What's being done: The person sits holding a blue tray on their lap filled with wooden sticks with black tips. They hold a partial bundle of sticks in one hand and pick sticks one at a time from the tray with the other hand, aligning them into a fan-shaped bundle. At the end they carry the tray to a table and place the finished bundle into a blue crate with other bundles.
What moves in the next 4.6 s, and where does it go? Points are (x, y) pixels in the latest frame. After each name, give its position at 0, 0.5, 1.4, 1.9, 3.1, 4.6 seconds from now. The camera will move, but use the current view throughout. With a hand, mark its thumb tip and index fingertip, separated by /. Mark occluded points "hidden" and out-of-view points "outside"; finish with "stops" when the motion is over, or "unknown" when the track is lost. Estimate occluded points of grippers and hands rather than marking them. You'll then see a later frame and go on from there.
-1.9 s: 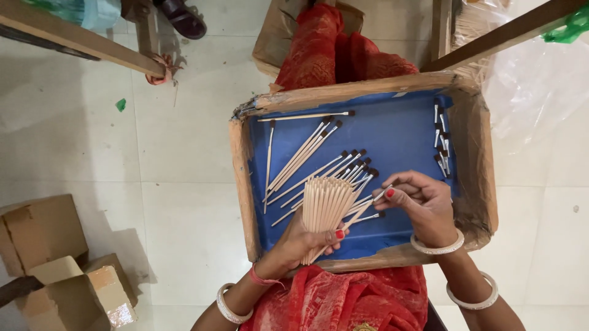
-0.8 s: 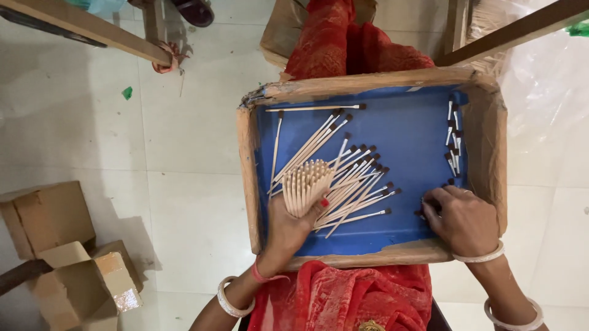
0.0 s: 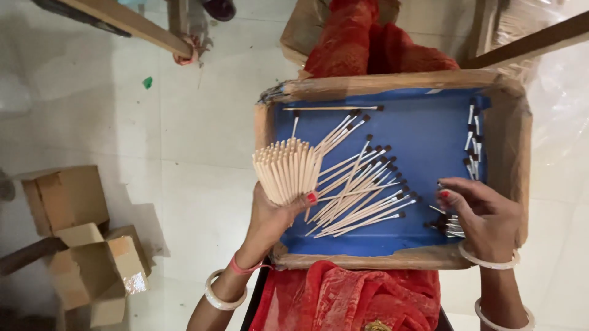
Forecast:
bundle of wooden sticks: (287, 175) (305, 186) (321, 199) (312, 196) (330, 226) (237, 164)
pile of black-tipped wooden brushes: (357, 193) (357, 193) (357, 193) (357, 193) (357, 193) (314, 207)
black brush tip with metal ferrule: (441, 186) (418, 189) (403, 183) (394, 182) (381, 186) hidden
left hand: (312, 199)/(308, 184) (321, 208)/(321, 187) (337, 226)/(336, 199) (330, 226)/(329, 198) (313, 231)/(323, 213) (268, 185)/(269, 169)
right hand: (447, 192)/(445, 179) (424, 185)/(415, 182) (408, 182)/(401, 174) (398, 181)/(396, 172) (384, 186)/(379, 181) (324, 170)/(310, 160)

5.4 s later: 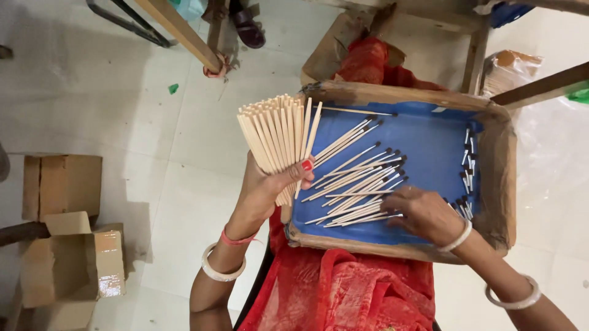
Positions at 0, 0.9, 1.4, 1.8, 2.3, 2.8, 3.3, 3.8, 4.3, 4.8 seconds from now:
bundle of wooden sticks: (278, 143) (353, 203) (366, 197) (372, 196) (367, 181) (354, 180) (353, 187) (351, 180) (354, 187) (357, 194)
pile of black-tipped wooden brushes: (357, 188) (353, 140) stops
black brush tip with metal ferrule: hidden hidden (477, 165) (485, 160) (440, 134) stops
black brush tip with metal ferrule: hidden hidden (428, 173) (428, 173) (429, 172) (436, 170) (424, 172) (402, 127) stops
left hand: (306, 165)/(305, 154) (363, 225)/(364, 216) (378, 219)/(375, 213) (384, 221)/(379, 216) (345, 187)/(359, 171) (368, 201)/(367, 196) (366, 210)/(365, 206) (338, 188)/(354, 167) (371, 209)/(368, 201) (370, 215)/(367, 207)
right hand: (391, 223)/(384, 209) (449, 227)/(445, 222) (442, 200)/(443, 188) (445, 196)/(443, 189) (423, 183)/(429, 170) (439, 174)/(433, 170) (427, 178)/(423, 173) (431, 195)/(429, 186) (450, 193)/(444, 188) (437, 191)/(432, 185)

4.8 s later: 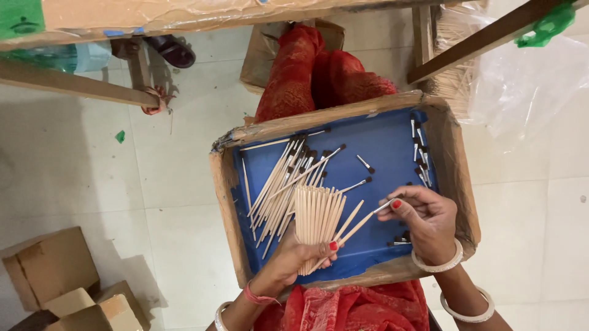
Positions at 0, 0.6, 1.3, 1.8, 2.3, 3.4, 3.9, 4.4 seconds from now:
bundle of wooden sticks: (318, 221) (316, 220) (297, 214) (318, 228) (300, 216) (323, 225) (328, 230) (306, 217)
black brush tip with metal ferrule: (385, 205) (369, 201) (351, 195) hidden hidden hidden hidden hidden
black brush tip with metal ferrule: (366, 165) (360, 161) (371, 195) (357, 201) (364, 180) stops
black brush tip with metal ferrule: hidden hidden hidden hidden (402, 214) (391, 211) (373, 213) (361, 221)
left hand: (333, 245)/(333, 229) (300, 230)/(306, 213) (319, 239)/(318, 222) (319, 235)/(321, 219) (319, 232)/(318, 217) (345, 251)/(340, 241) (339, 250)/(334, 242) (322, 234)/(323, 222)
right hand: (397, 202)/(391, 194) (367, 173)/(368, 160) (387, 191)/(381, 183) (371, 194)/(366, 190) (407, 219)/(408, 213) (401, 207)/(401, 199) (386, 212)/(384, 202) (403, 204)/(406, 201)

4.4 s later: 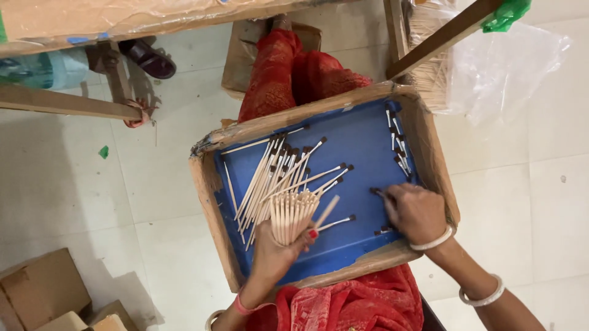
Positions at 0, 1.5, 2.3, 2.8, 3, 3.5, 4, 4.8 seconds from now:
bundle of wooden sticks: (292, 217) (301, 223) (298, 230) (311, 235) (303, 231) (286, 215) (293, 222) (300, 229)
black brush tip with metal ferrule: (378, 192) (373, 207) hidden hidden hidden hidden hidden hidden
black brush tip with metal ferrule: hidden hidden (357, 193) (341, 203) (329, 190) stops
left hand: (308, 233)/(309, 220) (331, 242)/(327, 240) (319, 251)/(320, 238) (321, 254)/(325, 237) (296, 245)/(299, 219) (295, 230)/(291, 215) (308, 240)/(309, 225) (315, 246)/(315, 231)
right hand: (386, 197)/(389, 194) (373, 211)/(369, 204) (361, 197)/(355, 191) (347, 206)/(344, 198) (346, 196)/(340, 182) (349, 204)/(349, 197) (353, 202)/(346, 197) (359, 195)/(355, 186)

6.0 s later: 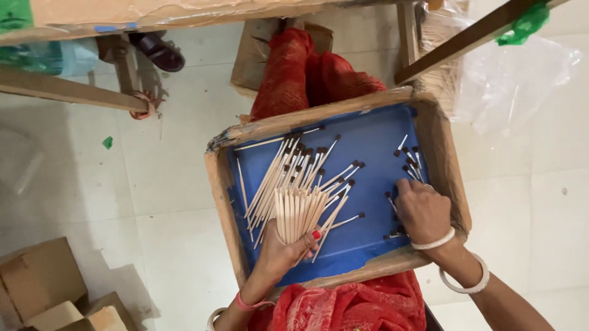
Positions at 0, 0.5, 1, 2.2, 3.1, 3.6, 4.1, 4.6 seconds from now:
bundle of wooden sticks: (298, 215) (311, 224) (331, 242) (285, 214) (315, 225) (312, 223) (310, 223) (318, 237)
black brush tip with metal ferrule: (391, 200) (382, 205) (361, 203) hidden hidden hidden hidden hidden
black brush tip with metal ferrule: hidden hidden hidden (390, 196) (372, 197) (369, 199) (370, 201) (350, 195)
left hand: (318, 232)/(316, 230) (328, 244)/(327, 233) (314, 253)/(319, 238) (308, 226)/(311, 218) (330, 245)/(329, 232) (328, 245)/(330, 239) (328, 246)/(329, 239) (308, 230)/(301, 216)
right hand: (402, 194)/(404, 191) (394, 198)/(389, 193) (371, 197)/(368, 191) (389, 201)/(391, 193) (383, 190)/(379, 184) (381, 198)/(381, 187) (384, 198)/(382, 188) (370, 189)/(364, 177)

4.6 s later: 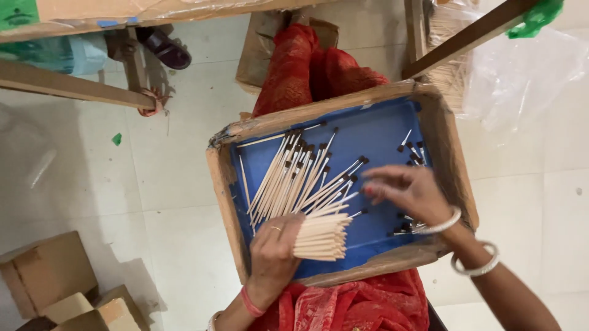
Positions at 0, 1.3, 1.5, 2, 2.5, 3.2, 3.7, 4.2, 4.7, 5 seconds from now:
bundle of wooden sticks: (319, 236) (319, 236) (297, 231) (298, 214) (307, 220) (304, 223) (305, 219) (310, 220) stops
black brush tip with metal ferrule: hidden hidden hidden hidden hidden (406, 159) (411, 172) (387, 199) (384, 203) (385, 204)
left hand: (309, 229)/(302, 216) (305, 246)/(310, 222) (292, 229)/(287, 207) (319, 233)/(322, 226) (330, 241)/(331, 236) (291, 229)/(291, 210) (325, 237)/(328, 235) (332, 237)/(336, 239) stops
right hand: (373, 189)/(366, 177) (362, 200)/(359, 197) (400, 165)/(399, 154) (388, 191)/(389, 180) (387, 193)/(384, 187) (406, 160)/(406, 152) (405, 174)/(409, 168) (394, 195)/(396, 185) (394, 194)/(402, 187) (393, 198)/(406, 185)

